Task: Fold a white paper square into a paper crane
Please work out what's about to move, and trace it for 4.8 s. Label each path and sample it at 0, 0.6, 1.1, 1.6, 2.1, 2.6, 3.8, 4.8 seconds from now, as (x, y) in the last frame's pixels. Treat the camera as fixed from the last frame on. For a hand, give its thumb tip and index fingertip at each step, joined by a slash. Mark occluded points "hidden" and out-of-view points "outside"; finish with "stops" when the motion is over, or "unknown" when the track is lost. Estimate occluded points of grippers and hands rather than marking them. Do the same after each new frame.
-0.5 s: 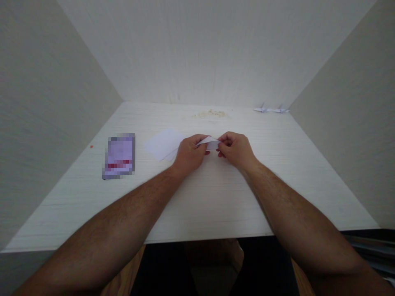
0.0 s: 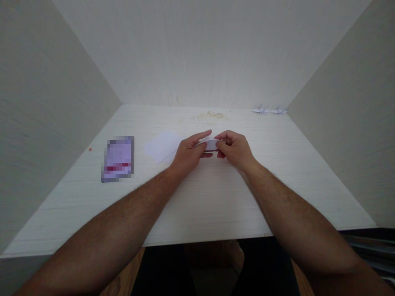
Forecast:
left hand: (208, 143)/(212, 131) (213, 144)/(214, 135) (212, 144)/(213, 136) (212, 142)/(211, 139) (209, 140)/(207, 143) (210, 139)/(209, 138) (211, 141)/(208, 136) (207, 145)/(209, 140)
right hand: (216, 144)/(214, 142) (220, 141)/(217, 139) (222, 142)/(218, 142) (217, 145)/(219, 141) (214, 148)/(216, 144) (214, 144)/(216, 143) (216, 140)/(218, 133) (218, 147)/(215, 148)

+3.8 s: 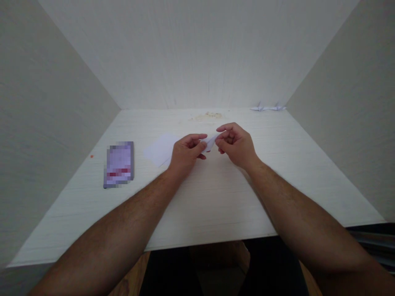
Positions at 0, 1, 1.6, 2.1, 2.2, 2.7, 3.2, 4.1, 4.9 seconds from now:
partly folded white paper crane: (210, 142) (208, 148) (208, 150) (209, 151) (209, 151) (209, 152) (209, 151) (210, 145) (210, 144)
left hand: (210, 142)/(207, 136) (206, 145)/(208, 141) (207, 146)/(208, 143) (207, 146)/(208, 143) (207, 146)/(208, 143) (208, 147)/(209, 144) (208, 147)/(208, 144) (210, 144)/(207, 139) (213, 145)/(210, 134)
right hand: (215, 141)/(217, 133) (217, 147)/(215, 149) (217, 150)/(214, 151) (215, 152)/(215, 151) (216, 152)/(215, 152) (217, 154)/(216, 155) (218, 153)/(215, 154) (212, 147)/(214, 143) (213, 140)/(217, 140)

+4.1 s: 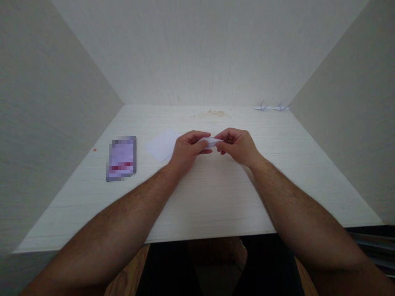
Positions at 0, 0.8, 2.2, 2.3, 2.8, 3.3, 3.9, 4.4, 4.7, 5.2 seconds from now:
left hand: (212, 142)/(209, 136) (214, 143)/(212, 132) (212, 142)/(208, 137) (212, 141)/(207, 137) (214, 142)/(209, 138) (216, 142)/(209, 145) (217, 142)/(210, 148) (213, 140)/(208, 144) stops

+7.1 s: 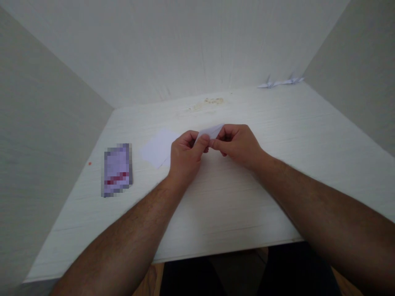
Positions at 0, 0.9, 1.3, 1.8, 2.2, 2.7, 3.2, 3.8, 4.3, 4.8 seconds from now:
partly folded white paper crane: (210, 133) (209, 137) (208, 136) (207, 138) (208, 138) (209, 141) (210, 136) (212, 140) (210, 146) (209, 146)
right hand: (206, 142)/(220, 146) (215, 129)/(223, 135) (222, 122)/(224, 131) (217, 130)/(220, 130) (218, 128)/(221, 130) (214, 134)/(215, 132) (214, 130)/(216, 122) (211, 132)/(218, 136) (210, 135)/(217, 140) (212, 136)/(215, 138)

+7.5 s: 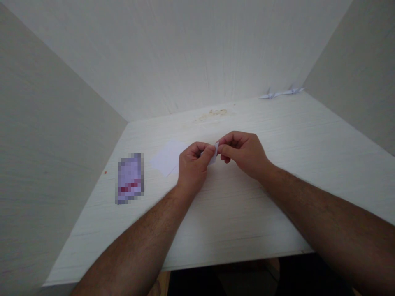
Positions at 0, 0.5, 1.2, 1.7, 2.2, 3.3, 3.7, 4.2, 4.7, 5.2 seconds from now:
partly folded white paper crane: (214, 154) (214, 154) (216, 155) (217, 154) (216, 156) (220, 150) stops
left hand: (215, 146)/(212, 152) (216, 147)/(213, 152) (217, 148)/(215, 153) (217, 147)/(214, 153) (217, 147)/(214, 153) (221, 148)/(217, 155) (223, 150)/(218, 157) (221, 150)/(219, 157) (222, 151)/(219, 159) (216, 146)/(219, 157)
right hand: (217, 148)/(218, 147) (217, 147)/(220, 148) (219, 147)/(221, 150) (220, 146)/(221, 149) (216, 147)/(221, 149) (222, 139)/(227, 143) (221, 139)/(229, 146) (223, 135)/(230, 146) (222, 140)/(230, 150) (225, 136)/(231, 148)

